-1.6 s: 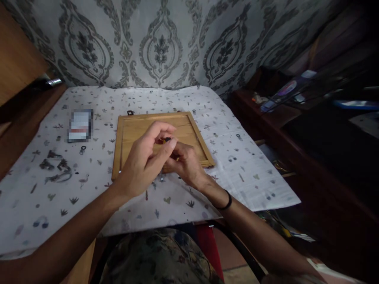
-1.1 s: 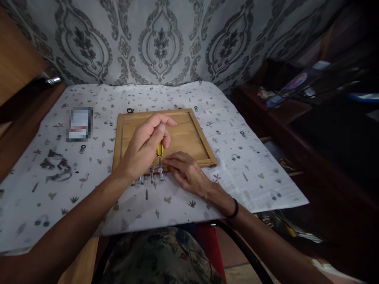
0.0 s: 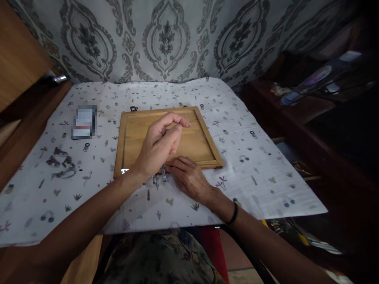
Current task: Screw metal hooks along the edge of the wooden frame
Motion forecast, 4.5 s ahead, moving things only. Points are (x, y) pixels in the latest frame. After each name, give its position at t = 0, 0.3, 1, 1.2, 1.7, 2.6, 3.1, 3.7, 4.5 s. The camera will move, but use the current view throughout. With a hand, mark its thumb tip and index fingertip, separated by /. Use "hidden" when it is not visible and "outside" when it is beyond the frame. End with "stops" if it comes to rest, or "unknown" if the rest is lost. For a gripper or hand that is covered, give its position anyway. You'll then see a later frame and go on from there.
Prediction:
yellow and black screwdriver: (163, 166) (164, 165) (165, 165) (165, 166) (165, 161) (164, 153) (168, 157) (171, 161) (181, 164)
left hand: (182, 124)/(187, 128) (190, 124)/(188, 128) (191, 123)/(191, 126) (186, 115)/(182, 127) (180, 110)/(172, 127) (181, 112)/(172, 126) (191, 115)/(182, 131) (189, 121)/(178, 136) (203, 132)/(185, 144)

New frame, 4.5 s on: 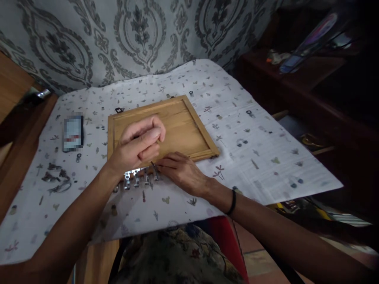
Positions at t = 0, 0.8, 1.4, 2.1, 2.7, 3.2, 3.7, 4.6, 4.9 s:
left hand: (168, 126)/(158, 142) (159, 118)/(153, 139) (150, 121)/(153, 142) (166, 131)/(166, 137) (169, 128)/(166, 138) (159, 126)/(158, 146) (156, 119)/(152, 146) (161, 122)/(152, 149) (167, 124)/(151, 149)

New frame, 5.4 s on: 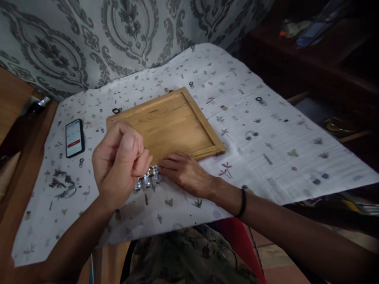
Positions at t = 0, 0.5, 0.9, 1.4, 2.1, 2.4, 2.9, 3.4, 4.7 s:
yellow and black screwdriver: hidden (149, 170) (151, 168) (153, 167) (153, 165) (150, 165) (108, 179) (67, 217) outside
left hand: (131, 123)/(137, 154) (136, 129)/(142, 154) (144, 135)/(147, 162) (143, 133)/(145, 157) (146, 121)/(144, 148) (148, 123)/(139, 147) (63, 126)/(74, 157) (22, 191)/(35, 210) outside
right hand: (160, 173)/(160, 173) (160, 172)/(160, 173) (159, 172)/(160, 173) (160, 172)/(159, 173) (160, 172)/(160, 172) (161, 173)/(158, 172) (159, 175)/(154, 168) (159, 174)/(151, 171) (131, 189)/(134, 181)

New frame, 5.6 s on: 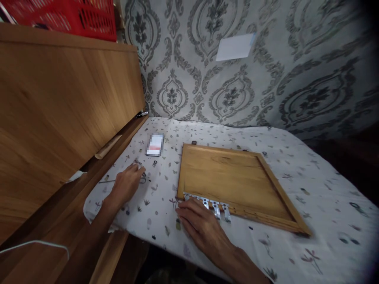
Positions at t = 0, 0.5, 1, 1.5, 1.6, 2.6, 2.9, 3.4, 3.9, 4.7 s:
yellow and black screwdriver: (110, 181) (112, 177) (122, 186) (124, 190) (143, 185) (179, 204) (177, 204) (189, 192) (235, 183) (262, 184)
silver metal hook: hidden hidden (158, 178) (167, 177) (168, 180) (204, 221) (254, 217) (247, 218) (242, 215) (242, 215)
left hand: (137, 174)/(143, 176) (139, 173)/(142, 176) (150, 184)/(154, 189) (152, 182)/(157, 176) (153, 180)/(157, 174) (193, 203)/(188, 210) (193, 201)/(189, 207) (204, 183)/(201, 184) (241, 179)/(246, 178) (280, 180)/(279, 188)
right hand: (183, 214)/(175, 215) (173, 205)/(167, 208) (156, 179)/(155, 187) (165, 181)/(164, 181) (168, 187)/(166, 185) (208, 229)/(204, 235) (259, 228)/(252, 237) (248, 225)/(244, 236) (243, 222)/(244, 239) (244, 223)/(243, 238)

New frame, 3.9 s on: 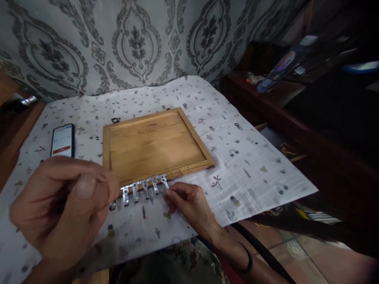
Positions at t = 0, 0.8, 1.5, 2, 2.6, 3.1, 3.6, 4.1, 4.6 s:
yellow and black screwdriver: (62, 201) (133, 164) (143, 162) (151, 160) hidden hidden (144, 157) hidden hidden
left hand: (99, 175)/(96, 174) (154, 147)/(158, 156) (163, 147)/(166, 156) (174, 146)/(173, 157) unknown
right hand: (164, 189)/(168, 203) (166, 188)/(168, 201) (166, 188)/(168, 201) (166, 190)/(168, 203) (169, 190)/(165, 193) stops

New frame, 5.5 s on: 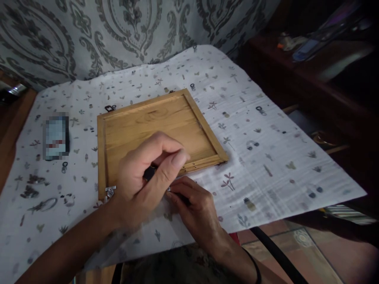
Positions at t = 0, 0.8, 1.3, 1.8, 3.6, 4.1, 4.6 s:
yellow and black screwdriver: (150, 172) (151, 167) (139, 165) (135, 168) (22, 214) outside hidden
silver metal hook: (169, 189) (168, 186) (167, 184) (166, 183) (166, 180) (166, 178) (143, 187)
left hand: (184, 152)/(184, 166) (183, 146)/(184, 160) (171, 144)/(171, 158) (164, 144)/(167, 157) outside outside outside/(14, 207)
right hand: (169, 191)/(164, 197) (180, 187)/(167, 180) (178, 188)/(166, 179) (175, 188)/(166, 179) (170, 190)/(170, 195) (168, 189)/(170, 191) (141, 208)/(148, 201)

